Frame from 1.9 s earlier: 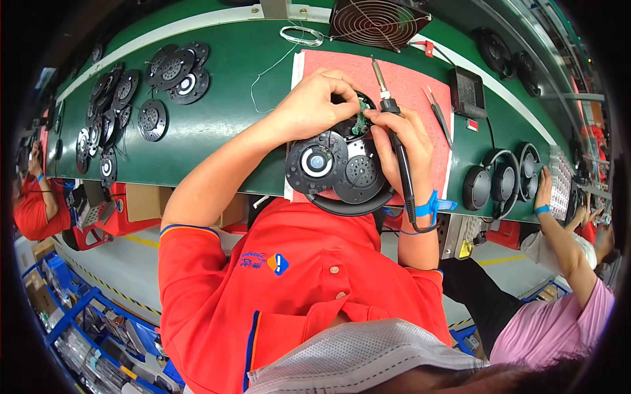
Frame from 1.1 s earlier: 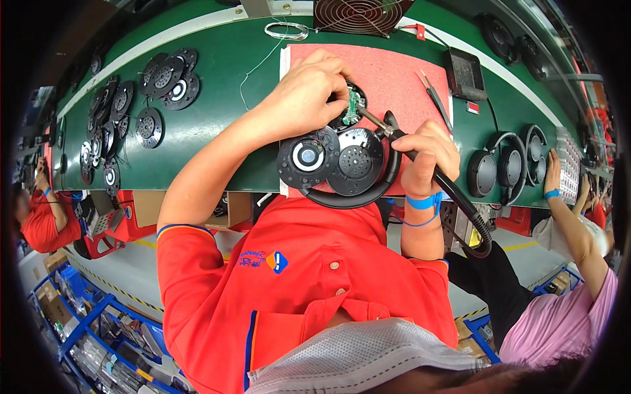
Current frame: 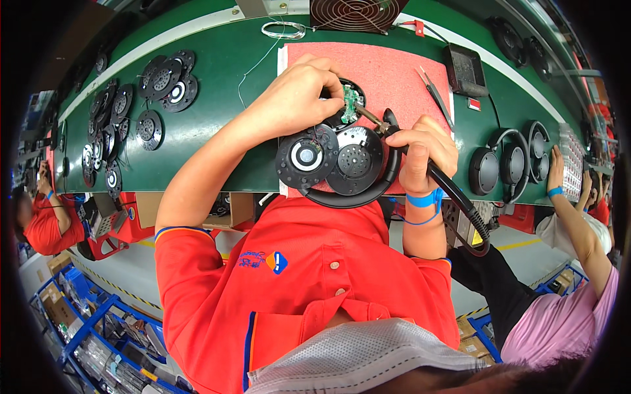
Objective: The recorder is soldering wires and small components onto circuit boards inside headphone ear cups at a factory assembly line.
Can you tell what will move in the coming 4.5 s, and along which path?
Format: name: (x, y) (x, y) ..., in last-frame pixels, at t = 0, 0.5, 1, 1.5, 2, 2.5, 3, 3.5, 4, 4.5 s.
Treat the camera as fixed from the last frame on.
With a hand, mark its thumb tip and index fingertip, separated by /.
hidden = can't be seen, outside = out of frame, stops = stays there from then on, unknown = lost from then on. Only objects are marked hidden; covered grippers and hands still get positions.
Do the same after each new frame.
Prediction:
right hand: (413, 141)/(395, 138) (409, 138)/(392, 138) (398, 136)/(386, 138) (393, 136)/(384, 139) (408, 139)/(393, 143) (402, 138)/(394, 142) (405, 137)/(395, 142) (400, 137)/(388, 141) (398, 138)/(387, 141) (405, 136)/(391, 141)

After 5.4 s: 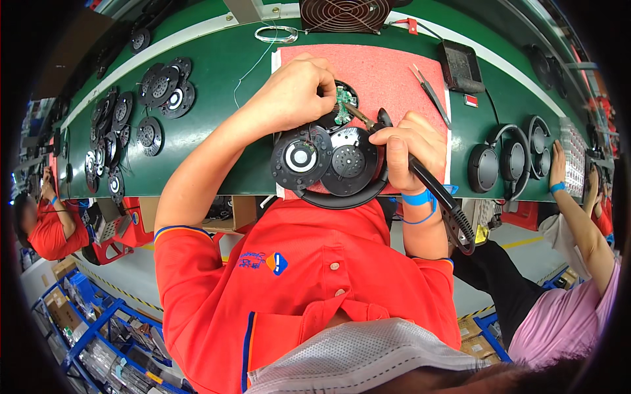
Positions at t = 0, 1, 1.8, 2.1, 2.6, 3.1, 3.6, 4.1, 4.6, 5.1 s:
soldering iron: (379, 130) (414, 131) (529, 82) (501, 36) (491, 110) (448, 107) (427, 102) (404, 113) (401, 106) (402, 107)
black headphones with open ear cup: (344, 156) (344, 155) (507, 32) (479, 9) (492, 15) stops
black headphones with open ear cup: hidden hidden outside outside (97, 86) (332, 139) (335, 143) stops
round black speaker plate: (162, 86) (162, 86) (162, 86) (162, 86) (162, 86) (162, 86) (162, 86) (189, 82) (224, 90) (232, 87)
round black speaker plate: (176, 100) (176, 100) (176, 100) (176, 100) (176, 100) (176, 100) (176, 100) (197, 101) (246, 104) (246, 104)
round black speaker plate: (180, 69) (180, 69) (180, 69) (180, 69) (180, 69) (180, 69) (180, 69) (207, 62) (241, 73) (241, 73)
round black speaker plate: (149, 81) (149, 81) (149, 81) (149, 81) (149, 81) (149, 81) (149, 81) (164, 84) (178, 103) (178, 103)
left hand: (328, 98)/(325, 96) (329, 99)/(325, 96) outside outside (72, 112)/(77, 100) (301, 99)/(297, 84) (280, 90)/(282, 72) (196, 89)/(180, 69) (166, 104)/(170, 90) (207, 131)/(212, 123)
right hand: (389, 133)/(379, 138) (395, 176)/(394, 140) (514, 86)/(524, 76) (496, 37)/(500, 26) (479, 123)/(480, 107) (435, 125)/(435, 113) (414, 123)/(411, 113) (390, 132)/(385, 126) (388, 126)/(382, 119) (390, 126)/(386, 121)

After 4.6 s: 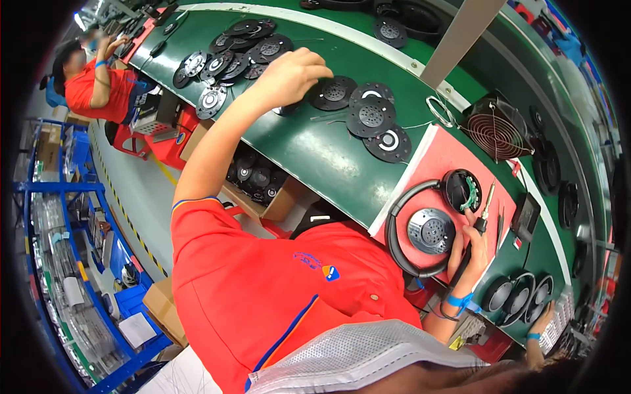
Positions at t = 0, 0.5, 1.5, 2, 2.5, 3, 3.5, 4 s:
soldering iron: (480, 226) (480, 226) (488, 225) (509, 220) (489, 208) (514, 235) (483, 237) (481, 233)
round black speaker plate: (371, 116) (377, 119) (414, 214) (425, 220) (427, 212) (422, 204) stops
left hand: (315, 82)/(329, 75) (336, 136)/(346, 135) (457, 209)/(451, 214) (471, 223)/(470, 221) (467, 200)/(466, 197) (456, 190)/(456, 187) stops
right hand: (462, 232)/(465, 227) (463, 233)/(465, 229) (461, 235)/(474, 227) (477, 224)/(493, 222) (465, 216)/(477, 212) (502, 252)/(508, 236) (491, 244)/(479, 242) (485, 235)/(478, 237)

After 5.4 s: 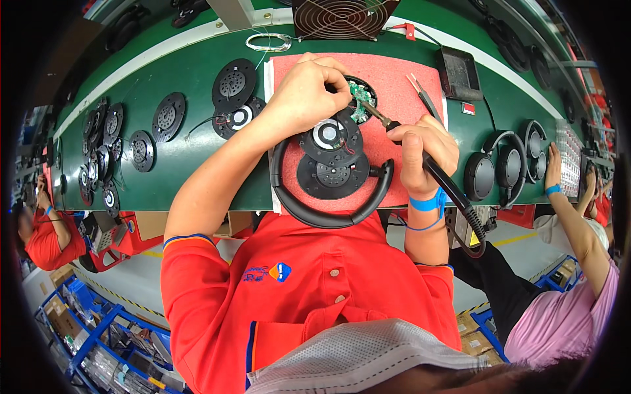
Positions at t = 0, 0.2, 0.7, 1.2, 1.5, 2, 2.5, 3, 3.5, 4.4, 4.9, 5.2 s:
soldering iron: (393, 128) (395, 129) (401, 131) (414, 119) (445, 87) (415, 102) (402, 103) (405, 106) (402, 104) (432, 96) (405, 94) (412, 104)
black tweezers: (425, 98) (425, 98) (425, 98) (425, 98) (425, 99) (397, 109) (390, 111) (392, 114) (388, 110) (418, 112) (440, 114) (440, 114)
left hand: (345, 98)/(342, 97) (344, 98)/(342, 96) (343, 99)/(341, 97) (349, 95)/(348, 92) (352, 94)/(352, 92) (363, 94)/(362, 93) (364, 97)/(365, 95) unknown
right hand: (401, 128)/(396, 135) (408, 130)/(399, 135) (409, 131)/(403, 139) (423, 135)/(411, 122) (425, 105)/(430, 94) (414, 124)/(405, 115) (411, 131)/(394, 117) (402, 131)/(392, 118) (398, 129)/(389, 115) (408, 114)/(415, 106) (388, 114)/(391, 109) (389, 124)/(395, 117)

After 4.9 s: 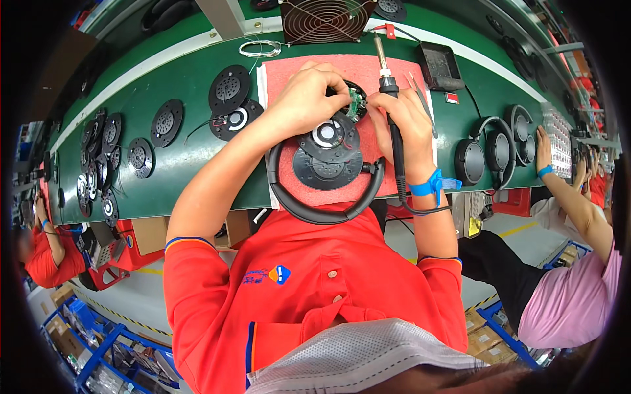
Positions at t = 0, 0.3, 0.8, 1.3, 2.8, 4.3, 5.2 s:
soldering iron: (388, 88) (396, 95) (396, 96) (392, 94) (386, 132) (393, 131) (391, 131)
right hand: (375, 108)/(376, 101) (376, 116)/(380, 108) (374, 122)/(381, 104) (371, 115)/(375, 104) (396, 139)/(386, 141) (407, 137)/(393, 138) unknown

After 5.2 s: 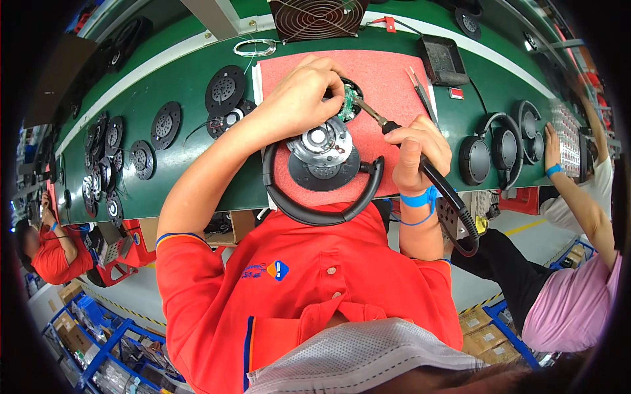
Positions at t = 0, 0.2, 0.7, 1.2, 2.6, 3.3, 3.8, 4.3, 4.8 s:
soldering iron: (389, 130) (389, 130) (381, 127) (385, 128) (381, 130) (386, 130) (383, 128) (378, 127) (391, 187)

